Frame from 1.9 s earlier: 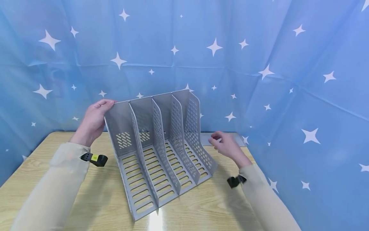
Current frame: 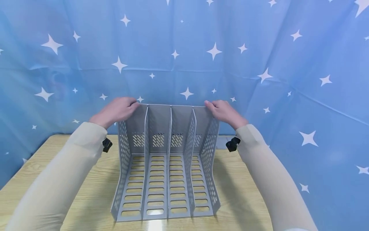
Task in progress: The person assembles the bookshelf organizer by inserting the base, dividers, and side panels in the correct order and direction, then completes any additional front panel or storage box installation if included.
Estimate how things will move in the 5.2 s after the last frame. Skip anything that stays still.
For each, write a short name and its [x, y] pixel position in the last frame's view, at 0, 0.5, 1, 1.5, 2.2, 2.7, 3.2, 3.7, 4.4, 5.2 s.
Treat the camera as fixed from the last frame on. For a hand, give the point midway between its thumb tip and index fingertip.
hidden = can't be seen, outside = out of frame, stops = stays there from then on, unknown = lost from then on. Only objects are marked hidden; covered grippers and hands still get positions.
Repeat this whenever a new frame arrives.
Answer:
left hand: [142, 106] [153, 102] [152, 103] [148, 100] unknown
right hand: [213, 108] [201, 103] [199, 105] [197, 106] [200, 106] [200, 106] [204, 108] [203, 107] [190, 112] [187, 116]

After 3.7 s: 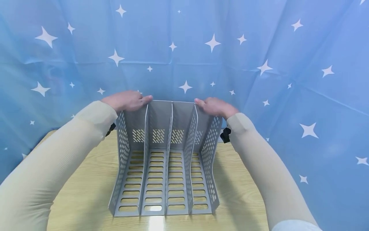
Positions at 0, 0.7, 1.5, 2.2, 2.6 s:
left hand: [152, 98] [165, 106] [164, 104] [163, 108] [163, 108]
right hand: [201, 101] [188, 106] [186, 111] stops

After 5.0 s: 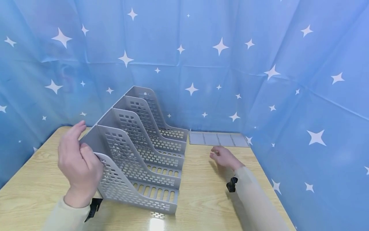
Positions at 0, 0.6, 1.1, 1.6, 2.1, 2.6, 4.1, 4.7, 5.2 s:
long gray front panel: [219, 139] [217, 140] [208, 167] [209, 174] [208, 172] [207, 162] [208, 155] [200, 152] [188, 149]
left hand: [85, 134] [92, 130] [117, 107] [124, 110] [123, 111] [127, 106] stops
right hand: [215, 153] [213, 153] [217, 174] [211, 169] [211, 163] [207, 153] [209, 146] [207, 144] [204, 144]

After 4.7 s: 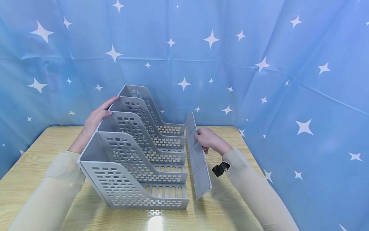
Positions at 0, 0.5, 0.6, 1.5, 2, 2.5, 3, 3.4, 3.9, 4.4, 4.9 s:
long gray front panel: [197, 152] [194, 152] [194, 152] [191, 152] [190, 152] [189, 153] [189, 154] [189, 156] [188, 157] [187, 159] [187, 161]
right hand: [201, 139] [198, 139] [198, 140] [195, 139] [192, 139] [191, 138] [190, 142] [190, 145] [188, 147] [186, 142] [185, 146]

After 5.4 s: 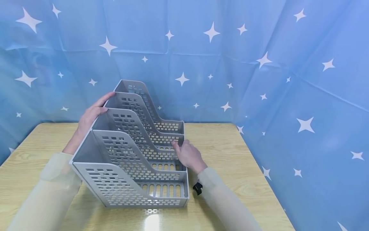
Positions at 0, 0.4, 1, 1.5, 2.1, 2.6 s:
gray slotted file organizer: [131, 149] [132, 148] [131, 143] [136, 144] [145, 145] [151, 141]
long gray front panel: [186, 160] [186, 160] [185, 156] [186, 158] [183, 173] [176, 177]
left hand: [115, 99] [114, 99] [112, 96] [97, 128] [98, 111] [98, 114]
right hand: [183, 144] [184, 143] [187, 143] [191, 142] [205, 130] [209, 143]

